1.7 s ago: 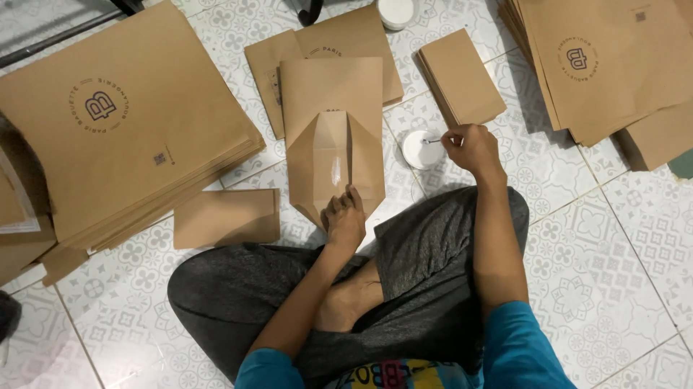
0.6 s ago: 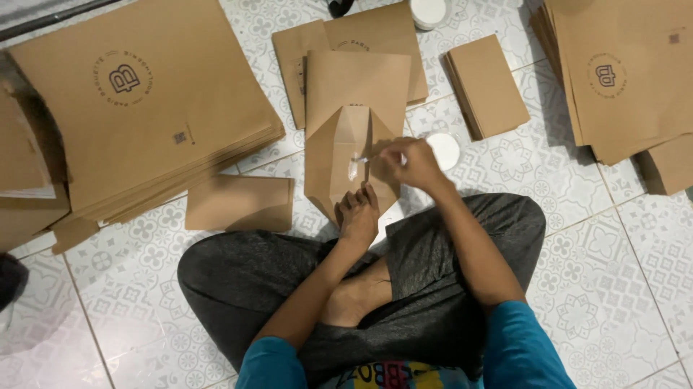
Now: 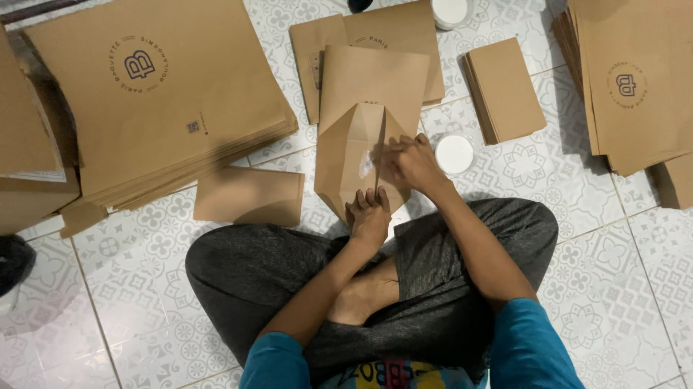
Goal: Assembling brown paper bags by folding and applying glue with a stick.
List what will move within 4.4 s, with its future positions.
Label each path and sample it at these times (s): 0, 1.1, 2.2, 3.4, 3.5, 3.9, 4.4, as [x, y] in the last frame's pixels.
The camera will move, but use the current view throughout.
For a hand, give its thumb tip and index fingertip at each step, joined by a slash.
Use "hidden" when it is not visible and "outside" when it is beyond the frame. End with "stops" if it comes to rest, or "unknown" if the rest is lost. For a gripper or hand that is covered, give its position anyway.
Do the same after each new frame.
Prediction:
thin glue applicator stick: [381, 156] [379, 161] [381, 166] [473, 155] [474, 154] [449, 145] [378, 149]
right hand: [388, 165]/[395, 168] [383, 170]/[383, 171] [386, 172]/[392, 176] [485, 158]/[483, 153] [487, 157]/[486, 152] [461, 146]/[459, 141] [386, 150]/[385, 148]

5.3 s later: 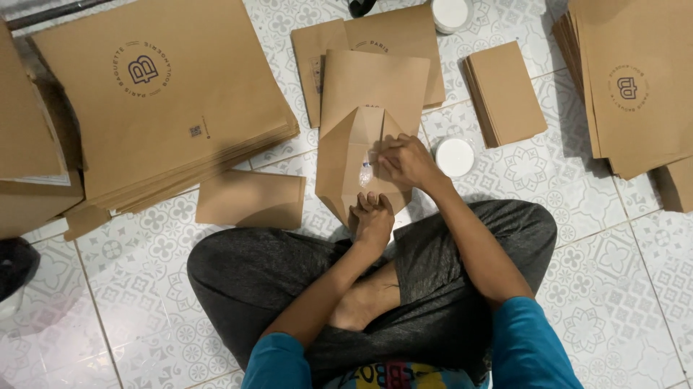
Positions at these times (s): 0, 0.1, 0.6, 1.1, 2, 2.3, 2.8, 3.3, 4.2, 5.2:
thin glue applicator stick: [378, 160] [380, 151] [379, 163] [381, 168] [479, 147] [484, 147] [493, 144] [400, 162] [402, 142] [467, 142]
left hand: [376, 223]/[379, 195] [377, 224]/[379, 195] [378, 223]/[380, 194] [390, 217]/[379, 193] [348, 192]/[340, 166] [371, 183]/[355, 172] [411, 204]/[403, 184] [352, 177]/[357, 150] [361, 176]/[359, 153] [367, 205]/[360, 165]
right hand: [380, 161]/[382, 160] [383, 154]/[383, 152] [383, 168]/[382, 168] [390, 169]/[391, 169] [491, 151]/[493, 145] [490, 148]/[495, 141] [496, 136]/[503, 135] [405, 148]/[397, 151] [412, 134]/[402, 139] [467, 137]/[474, 132]

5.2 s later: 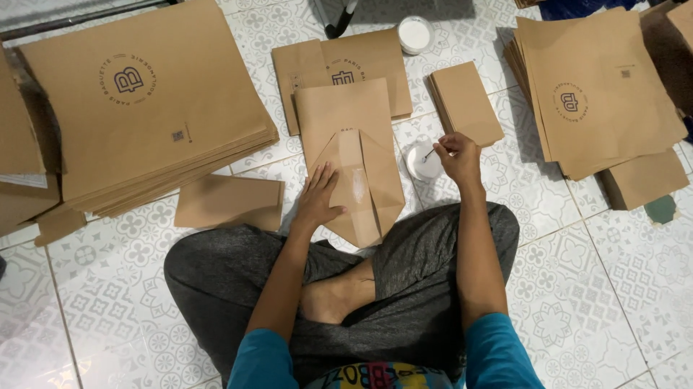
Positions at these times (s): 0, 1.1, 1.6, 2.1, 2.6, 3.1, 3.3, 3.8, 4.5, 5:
thin glue applicator stick: [434, 150] [358, 168] [358, 167] [361, 168] [366, 183] [365, 182] [367, 189] [372, 190] [402, 161] [433, 156]
right hand: [434, 146]/[440, 141] [360, 170]/[359, 164] [364, 167]/[361, 161] [365, 171]/[363, 165] [370, 184]/[369, 176] [370, 187]/[369, 179] [371, 193]/[369, 187] [382, 193]/[376, 184] [401, 161]/[400, 153] [437, 156]/[437, 149]

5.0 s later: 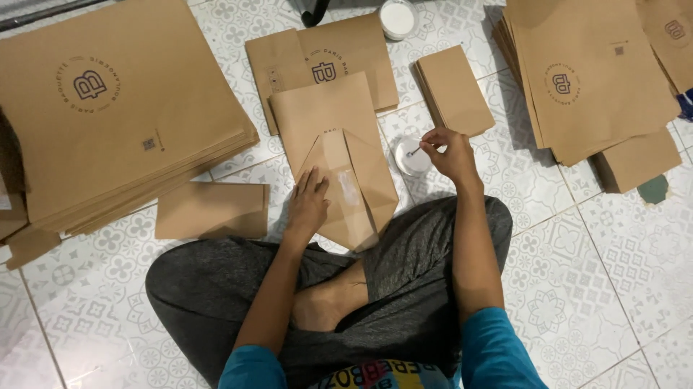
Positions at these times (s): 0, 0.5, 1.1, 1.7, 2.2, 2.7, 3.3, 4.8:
thin glue applicator stick: [419, 149] [421, 143] [426, 140] [424, 125] [319, 151] [313, 157] [324, 142] [329, 140]
right hand: [423, 148]/[423, 141] [428, 138]/[430, 132] [434, 135]/[436, 130] [443, 118]/[446, 108] [321, 152]/[322, 145] [319, 157]/[316, 153] [328, 147]/[327, 145] [336, 147]/[333, 145]

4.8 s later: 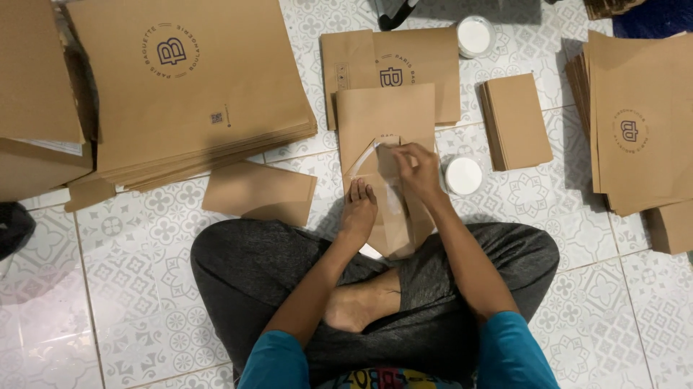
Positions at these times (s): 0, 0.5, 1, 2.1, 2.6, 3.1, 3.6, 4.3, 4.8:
thin glue applicator stick: [389, 146] [396, 143] [395, 142] [371, 167] [378, 154] [406, 135] [422, 145] [433, 156] [433, 161]
right hand: [393, 154]/[392, 152] [403, 148]/[404, 144] [399, 148]/[398, 146] [376, 170]/[373, 169] [381, 160]/[379, 159] [416, 142]/[415, 142] [429, 148]/[431, 146] [437, 156]/[438, 153] [436, 158]/[436, 155]

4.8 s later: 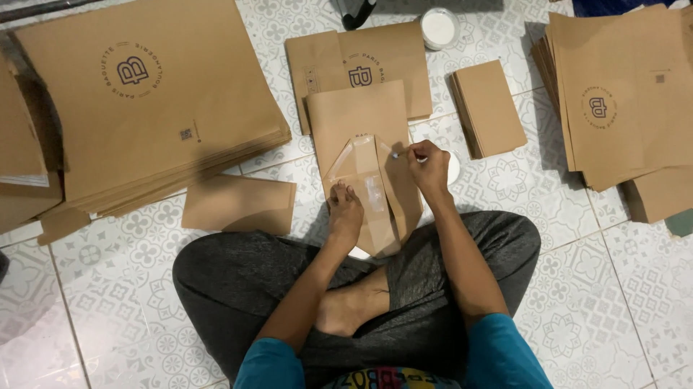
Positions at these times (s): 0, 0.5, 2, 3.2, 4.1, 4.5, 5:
thin glue applicator stick: [407, 157] [398, 147] [351, 157] [407, 154] [352, 155] [377, 132] [395, 145]
right hand: [410, 153]/[410, 150] [403, 146]/[404, 144] [354, 161]/[354, 160] [410, 152]/[410, 150] [356, 158]/[355, 156] [386, 135]/[387, 134] [400, 144]/[401, 142]

